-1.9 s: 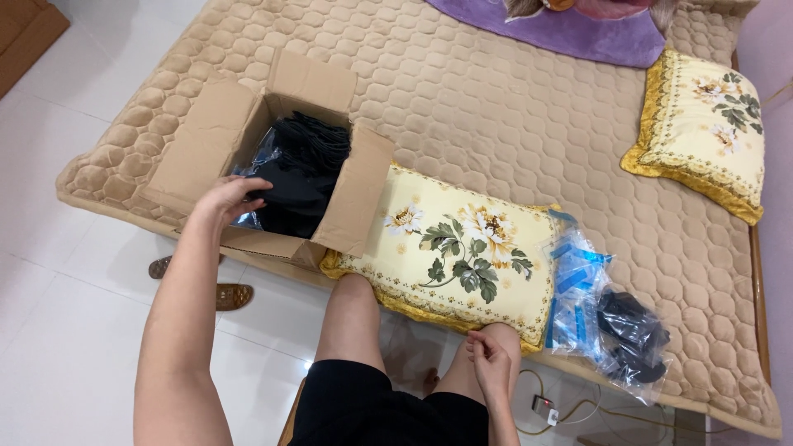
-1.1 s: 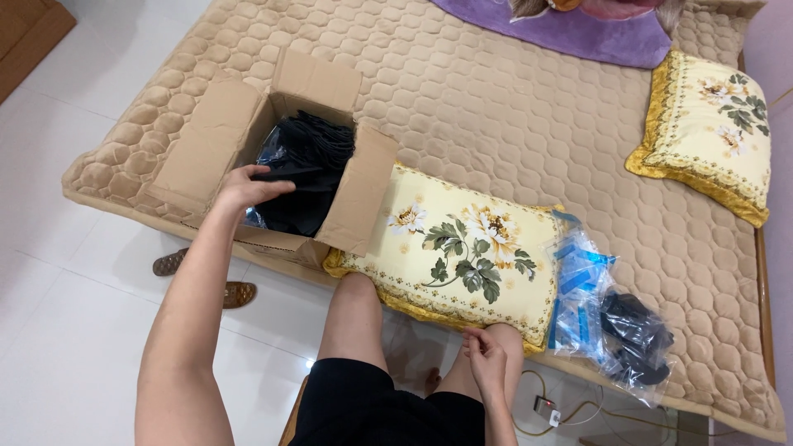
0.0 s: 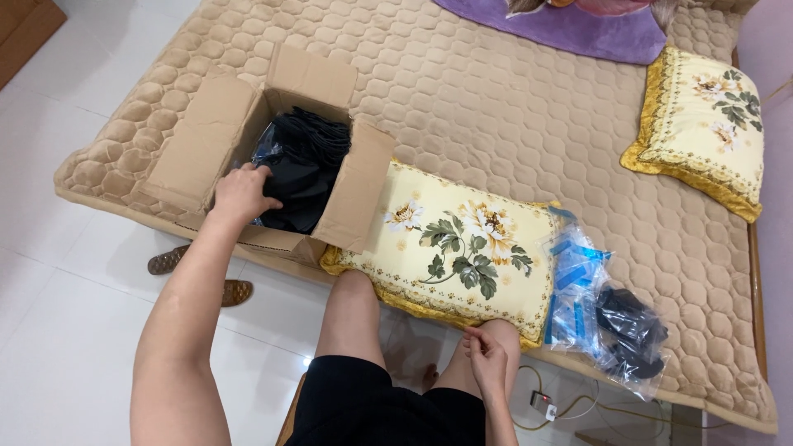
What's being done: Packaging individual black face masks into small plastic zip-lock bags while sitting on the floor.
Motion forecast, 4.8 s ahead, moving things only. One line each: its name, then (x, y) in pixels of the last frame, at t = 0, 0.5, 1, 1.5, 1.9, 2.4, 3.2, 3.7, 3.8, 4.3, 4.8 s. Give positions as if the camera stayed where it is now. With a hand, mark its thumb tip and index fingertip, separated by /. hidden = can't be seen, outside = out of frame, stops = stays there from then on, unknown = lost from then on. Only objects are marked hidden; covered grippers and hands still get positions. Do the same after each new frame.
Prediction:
stack of black face masks: (287, 181) (284, 179) (270, 152) (451, 251) (468, 262) (457, 250) (448, 243) (459, 272) (452, 284) (443, 305) (423, 293)
left hand: (275, 205)/(264, 175) (274, 203)/(263, 187) (247, 176)/(230, 181) (432, 281)/(432, 248) (450, 290)/(453, 261) (438, 275)/(452, 232) (448, 276)/(473, 233) (434, 277)/(432, 281) (434, 289)/(440, 284) (429, 300)/(433, 297) (428, 298)/(420, 287)
right hand: (473, 338)/(466, 332) (474, 338)/(466, 332) (469, 330)/(461, 322) (451, 286)/(460, 262) (454, 283)/(472, 279) (456, 273)/(466, 247) (454, 267)/(459, 243) (465, 271)/(471, 267) (459, 281)/(465, 275) (451, 307)/(460, 299) (448, 303)/(472, 283)

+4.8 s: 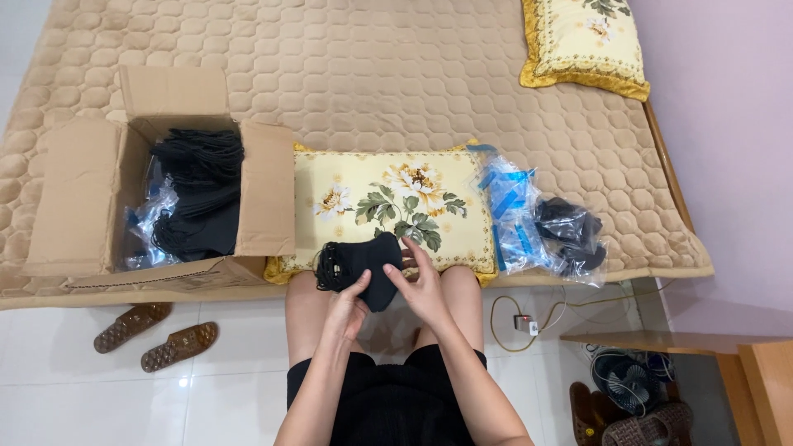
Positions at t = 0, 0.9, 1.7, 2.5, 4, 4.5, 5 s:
stack of black face masks: (364, 268) (360, 265) (339, 279) (351, 266) stops
black face mask: hidden hidden hidden hidden (404, 198) (396, 215) (394, 218)
left hand: (370, 271)/(362, 263) (372, 269)/(362, 258) (348, 283)/(334, 272) (364, 266)/(352, 263) (354, 278)/(358, 268) stops
right hand: (385, 267)/(403, 241) (386, 269)/(385, 262) (410, 217)/(411, 218) (407, 234)/(402, 228) (426, 200)/(423, 200) (414, 212)/(416, 216) (410, 217)/(421, 213)

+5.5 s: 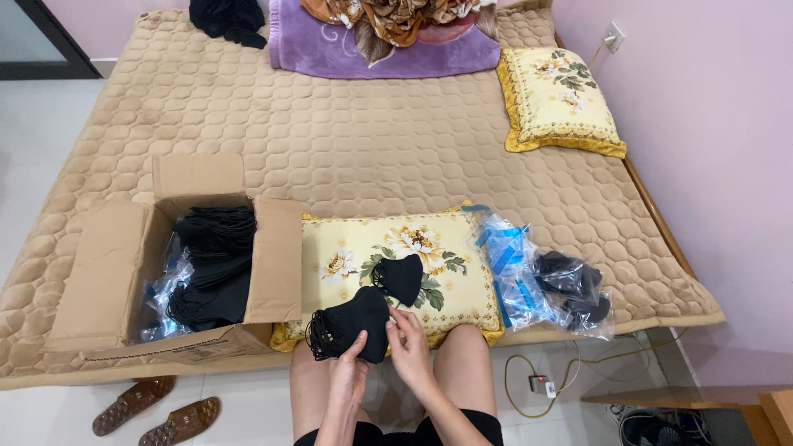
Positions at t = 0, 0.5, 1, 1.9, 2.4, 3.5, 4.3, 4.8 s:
black face mask: hidden hidden hidden (372, 302) (404, 241) (396, 271) stops
left hand: (363, 337)/(357, 325) (361, 337)/(358, 328) (367, 338)/(365, 326) (374, 326)/(373, 315) (368, 326)/(363, 314) (370, 328)/(363, 315) (372, 327)/(366, 317) (374, 327)/(374, 320)
right hand: (390, 325)/(387, 310) (376, 340)/(384, 308) (383, 327)/(390, 307) (394, 308)/(400, 301) (423, 236)/(424, 233) (410, 298)/(403, 293) (380, 334)/(402, 298) (385, 327)/(387, 318)

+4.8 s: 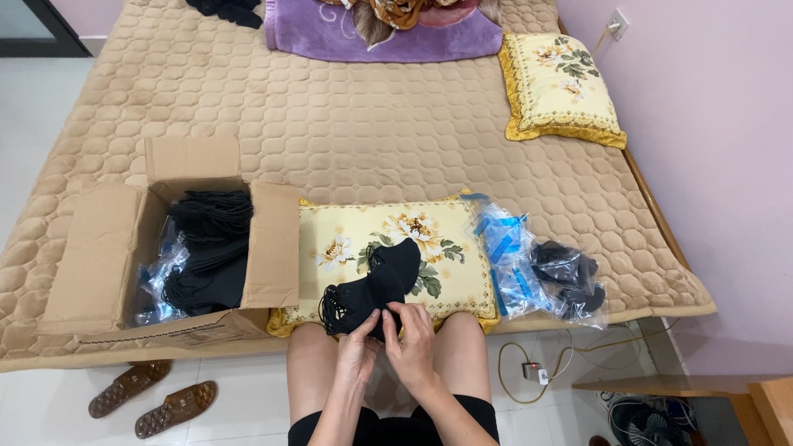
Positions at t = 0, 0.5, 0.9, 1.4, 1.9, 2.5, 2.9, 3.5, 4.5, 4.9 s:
black face mask: (379, 290) (396, 263) (399, 239) (398, 260) (397, 259) (397, 259) (397, 259) (397, 259) hidden hidden
black face mask: hidden hidden hidden hidden hidden hidden hidden (373, 290) (395, 259) (396, 260)
right hand: (386, 317)/(389, 308) (420, 275)/(423, 269) (419, 241)/(419, 242) (413, 261)/(418, 259) (411, 276)/(406, 271) (384, 315)/(398, 281) (381, 315)/(384, 300) (399, 295)/(403, 287) (415, 253)/(417, 252) (422, 261)/(425, 249)

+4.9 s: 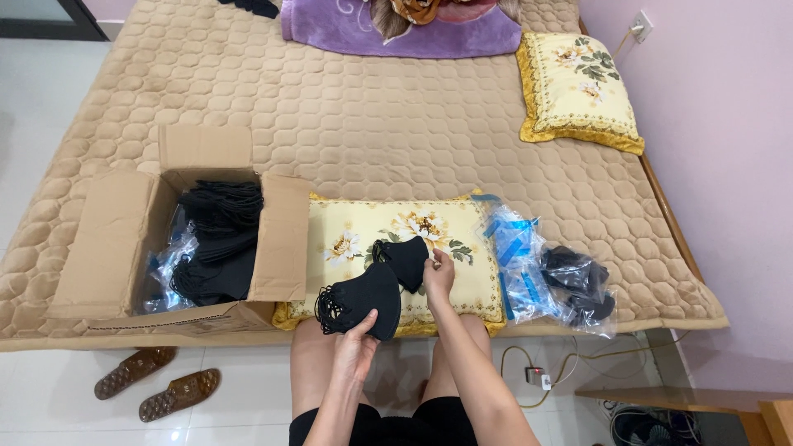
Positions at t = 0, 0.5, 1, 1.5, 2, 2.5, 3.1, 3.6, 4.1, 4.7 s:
black face mask: hidden hidden hidden hidden (379, 305) (384, 293) (401, 256) (402, 261) stops
right hand: (430, 262)/(434, 250) (406, 300)/(405, 285) (386, 322)/(407, 289) (384, 322)/(405, 285) (389, 313)/(397, 301) (406, 294)/(412, 285) (419, 251)/(418, 251) (414, 261)/(421, 258) (412, 293)/(407, 283) (383, 330)/(398, 295)

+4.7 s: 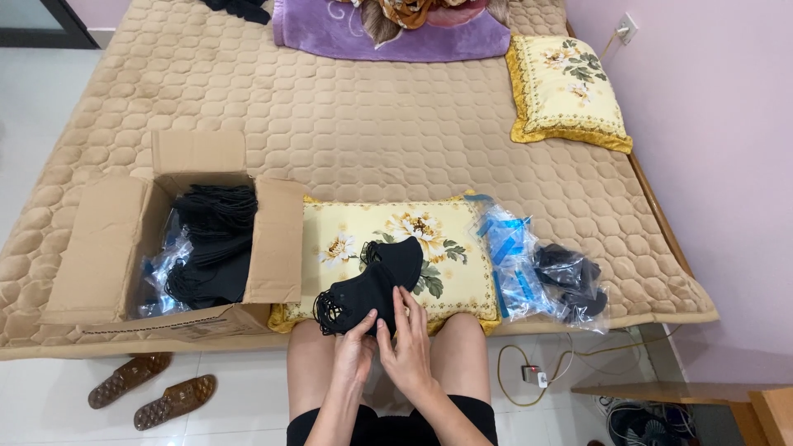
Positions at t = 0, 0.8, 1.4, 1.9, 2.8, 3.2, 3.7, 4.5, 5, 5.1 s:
black face mask: hidden (375, 289) (403, 241) (396, 258) stops
black face mask: hidden hidden hidden hidden hidden hidden hidden (371, 293) (375, 287) (382, 281)
right hand: (381, 324)/(395, 290) (403, 298)/(401, 288) (425, 245)/(423, 239) (414, 261)/(420, 255) (392, 313)/(396, 289) (386, 320)/(397, 290) (386, 321)/(395, 291) (388, 311)/(391, 300) (400, 300)/(404, 290) (407, 293)/(411, 284)

